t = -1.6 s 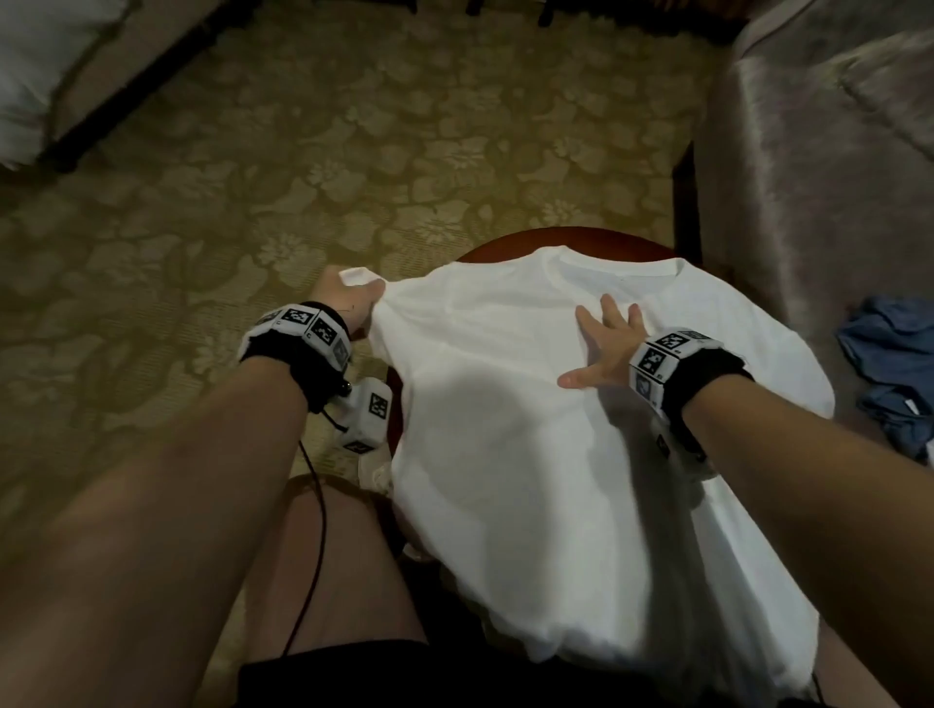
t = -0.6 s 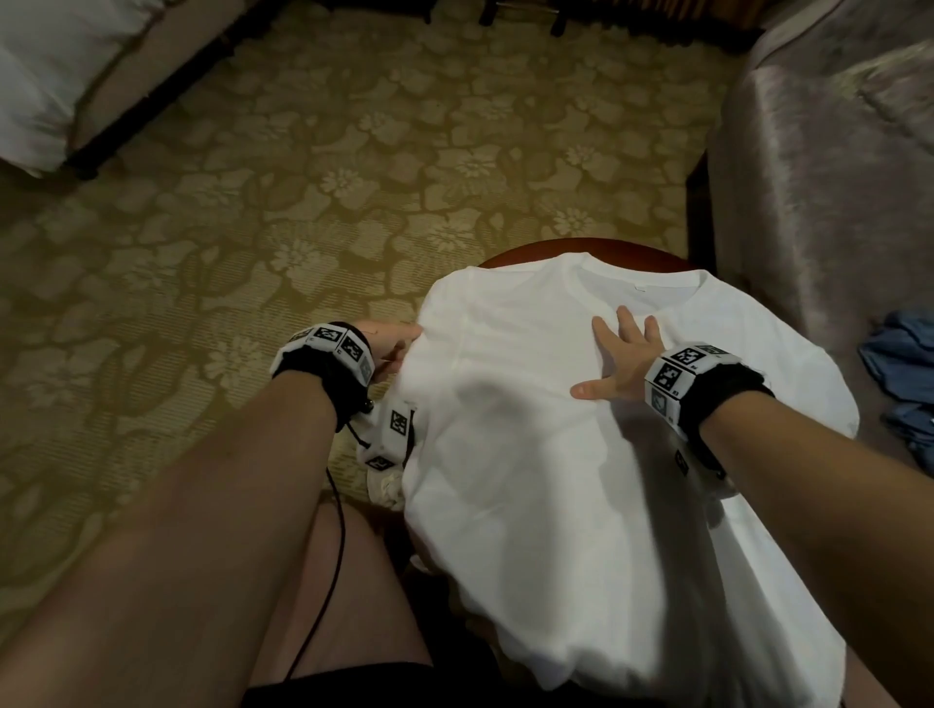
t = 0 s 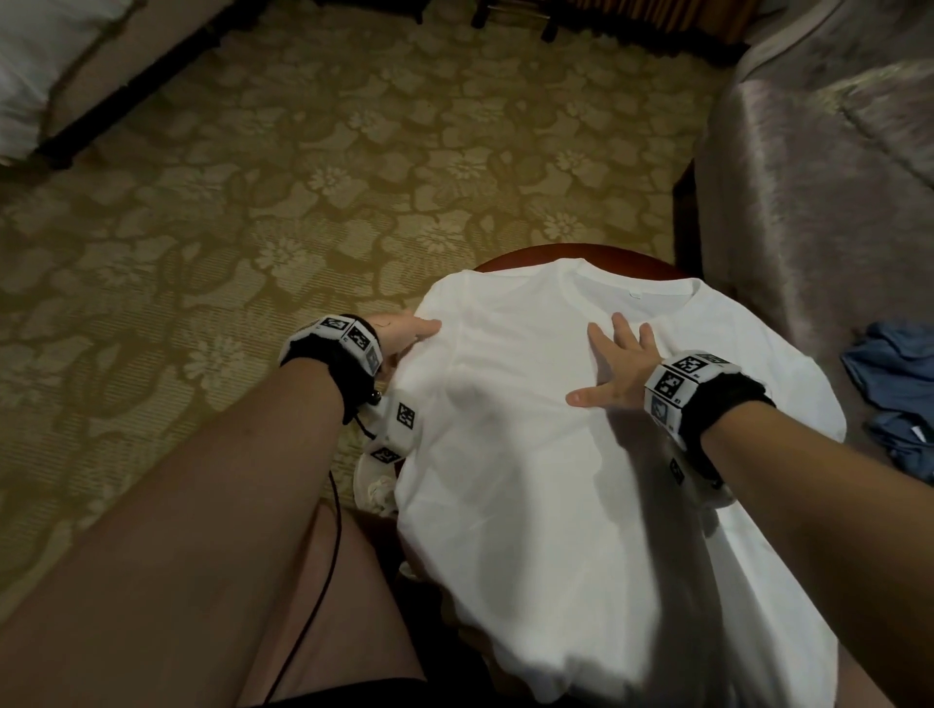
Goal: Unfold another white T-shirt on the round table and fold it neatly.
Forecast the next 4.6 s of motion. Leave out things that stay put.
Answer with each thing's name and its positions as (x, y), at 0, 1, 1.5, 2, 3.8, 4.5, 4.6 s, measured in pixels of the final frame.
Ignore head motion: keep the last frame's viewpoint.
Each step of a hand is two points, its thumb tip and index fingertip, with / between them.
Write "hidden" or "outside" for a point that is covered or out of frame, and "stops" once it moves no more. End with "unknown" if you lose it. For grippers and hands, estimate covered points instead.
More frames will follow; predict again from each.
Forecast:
white T-shirt: (598, 470) (581, 474) (608, 485) (602, 479) (636, 487) (629, 479) (621, 477)
left hand: (454, 328)/(430, 346) (406, 305)/(395, 294) (475, 296)/(465, 279) (532, 390)/(481, 346) (765, 491)/(717, 374) (718, 396)/(731, 352) (744, 428)/(712, 381)
right hand: (567, 401)/(595, 326) (467, 385)/(509, 319) (507, 361)/(524, 316) (643, 391)/(641, 376) (886, 465)/(909, 479) (789, 448)/(768, 426) (768, 455)/(753, 426)

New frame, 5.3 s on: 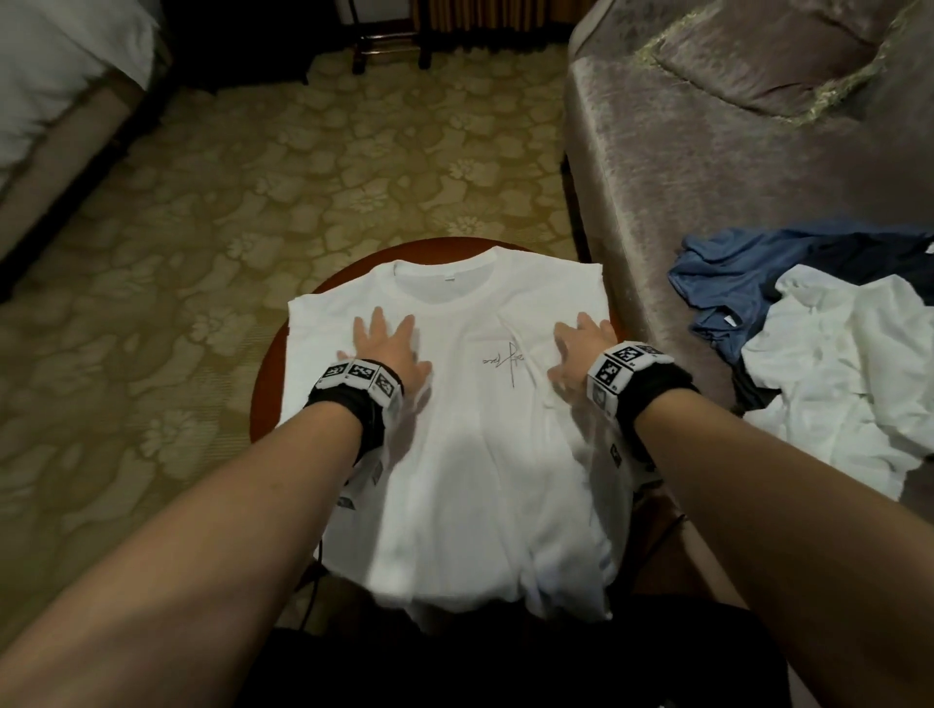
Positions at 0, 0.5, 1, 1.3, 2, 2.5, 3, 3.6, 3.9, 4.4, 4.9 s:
white T-shirt: (467, 431) (455, 422) (453, 413) (453, 413) (444, 438) (445, 430) (429, 405) (426, 400) (423, 390) (404, 399) (414, 395)
left hand: (428, 360)/(408, 312) (410, 403)/(366, 340) (412, 371)/(373, 311) (407, 368)/(368, 313) (405, 505)/(359, 504) (323, 368)/(329, 373) (407, 532)/(398, 464) (379, 531)/(365, 496) (396, 505)/(364, 495) (378, 492)/(348, 490) (314, 418)/(315, 425)
right hand: (551, 373)/(558, 342) (500, 380)/(525, 330) (499, 359)/(525, 305) (500, 353)/(528, 303) (532, 454)/(565, 440) (569, 339)/(567, 348) (497, 463)/(493, 466) (517, 492)/(518, 473) (510, 394)/(515, 400) (547, 339)/(552, 344) (538, 341)/(554, 359)

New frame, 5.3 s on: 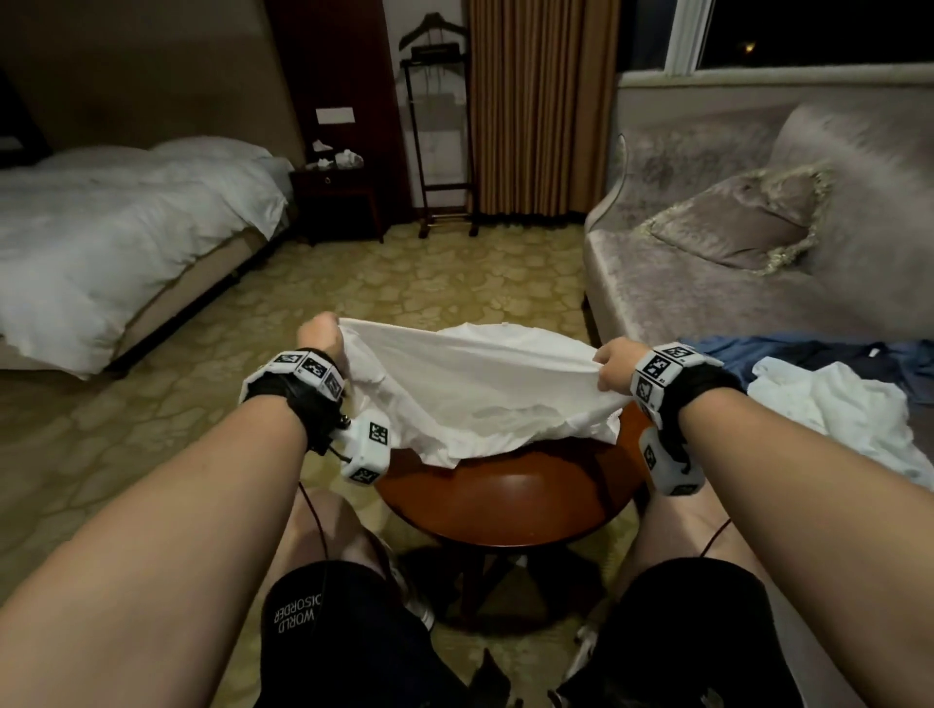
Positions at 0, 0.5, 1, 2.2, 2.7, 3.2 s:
white T-shirt: (482, 391) (513, 412) (519, 438) (518, 413) (524, 425) (518, 422)
left hand: (329, 327)/(329, 332) (399, 297)/(387, 306) (550, 382)/(532, 390) (385, 406)/(349, 373) (362, 387)/(347, 411) (369, 347)/(356, 367)
right hand: (603, 384)/(602, 371) (599, 320)/(612, 327) (551, 367)/(551, 362) (706, 318)/(703, 319) (727, 332)/(726, 325) (720, 372)/(738, 323)

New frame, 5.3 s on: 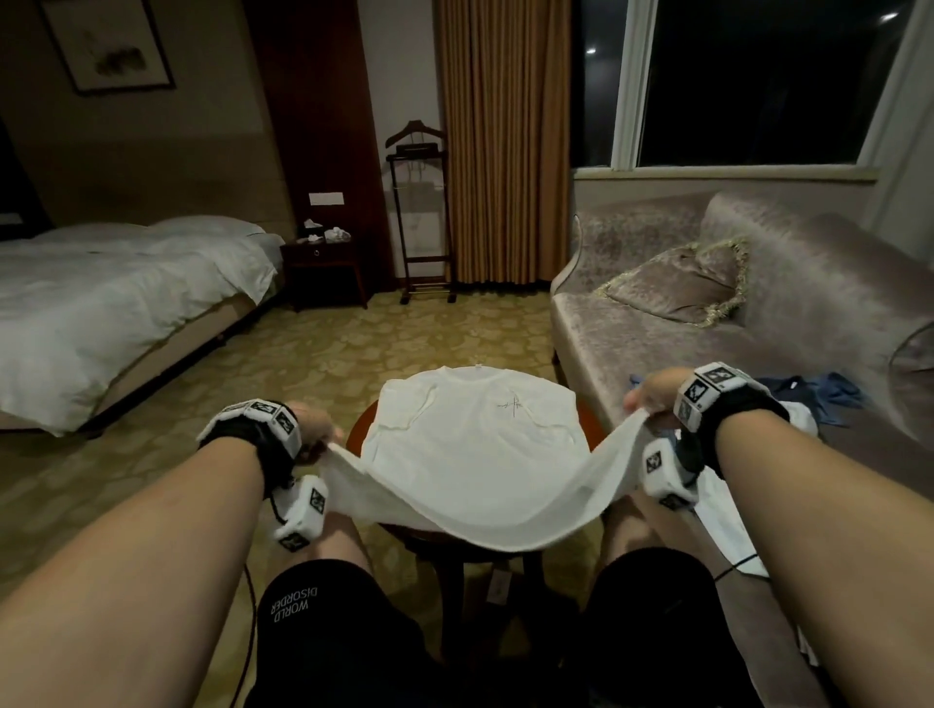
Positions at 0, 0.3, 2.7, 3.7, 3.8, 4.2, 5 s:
white T-shirt: (482, 460) (481, 443) (476, 410) (475, 424) (475, 424) (470, 420) (478, 453)
right hand: (629, 396)/(634, 394) (638, 372)/(630, 361) (586, 330)/(589, 332) (563, 348)/(581, 334) (556, 361)/(564, 352) (510, 445)/(534, 420) (513, 488)/(561, 490)

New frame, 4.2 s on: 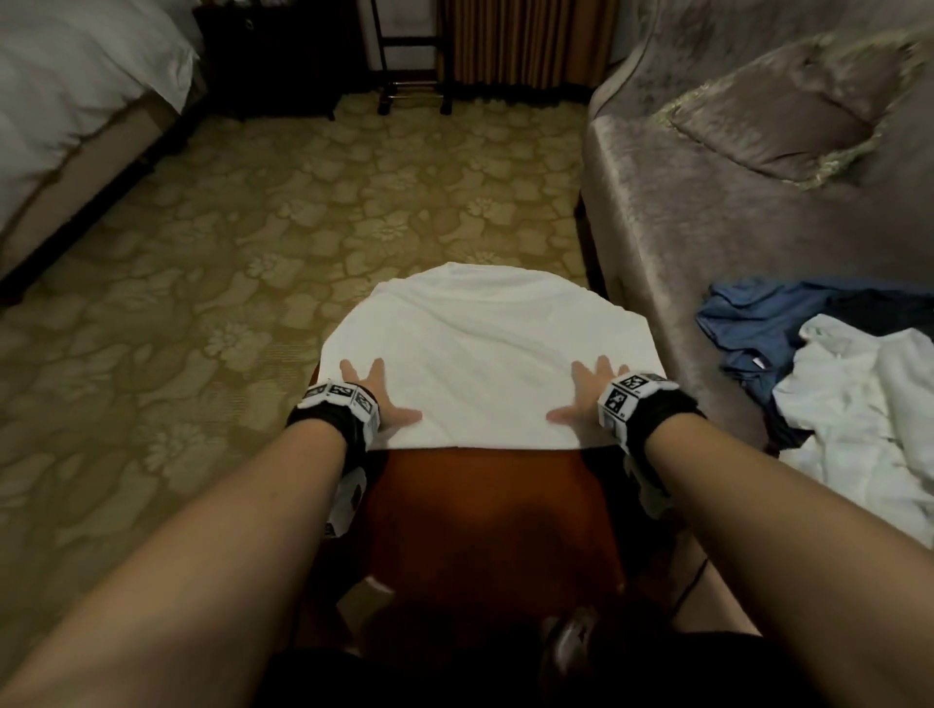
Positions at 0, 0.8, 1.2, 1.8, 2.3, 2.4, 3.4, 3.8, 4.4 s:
white T-shirt: (486, 365) (500, 436) (507, 458) (502, 468) (504, 461) (505, 462) (504, 451) (504, 446) (498, 437)
left hand: (420, 414)/(373, 360) (421, 537)/(372, 461) (421, 412)/(390, 406) (429, 374)/(428, 361) (420, 334)/(418, 333) (421, 328)/(415, 327) (388, 387)/(361, 379) (382, 415)/(346, 383) (362, 412)/(349, 412)
right hand: (545, 413)/(577, 364) (555, 511)/(614, 485) (601, 396)/(608, 403) (559, 371)/(554, 363) (582, 368)/(577, 358) (587, 367)/(581, 363) (624, 374)/(625, 378) (592, 393)/(615, 363) (531, 485)/(548, 391)

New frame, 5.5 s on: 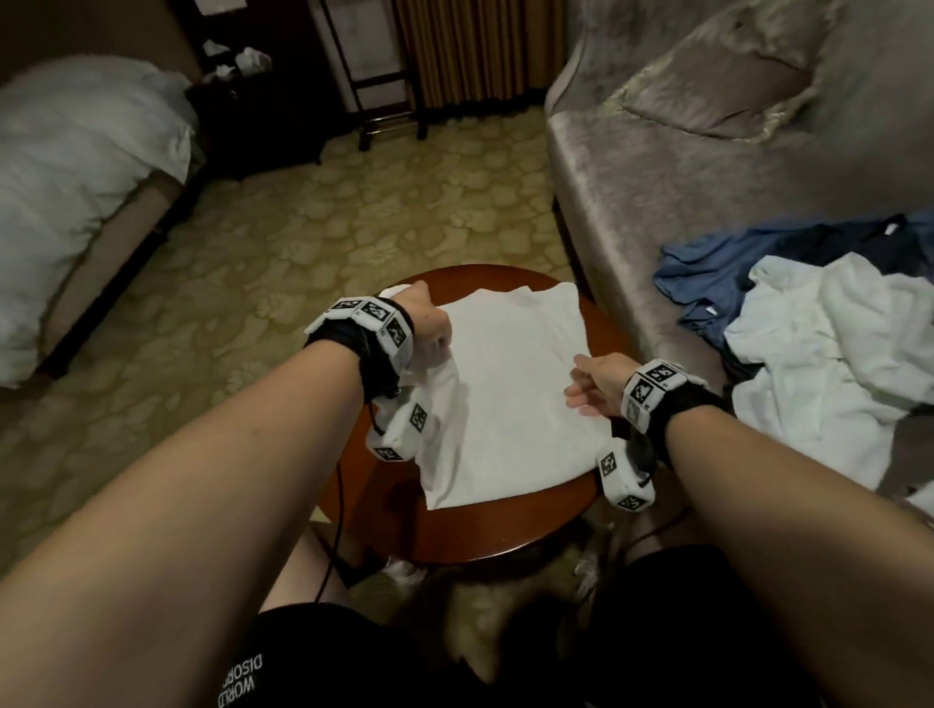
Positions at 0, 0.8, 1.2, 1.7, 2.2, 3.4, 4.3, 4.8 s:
white T-shirt: (504, 394) (513, 386) (484, 388) (478, 385) (470, 385) (453, 391) (506, 360) (516, 381)
left hand: (453, 341)/(432, 318) (514, 411)/(493, 397) (482, 433)/(454, 373) (496, 447)/(466, 376) (389, 436)/(383, 373) (363, 404)/(355, 386) (552, 371)/(531, 313) (485, 380)/(454, 371)
right hand: (573, 359)/(572, 381) (575, 401)/(577, 398) (517, 343)/(516, 353) (523, 356)/(533, 328) (516, 384)/(538, 368) (535, 361)/(534, 371) (556, 317)/(544, 357) (561, 365)/(559, 370)

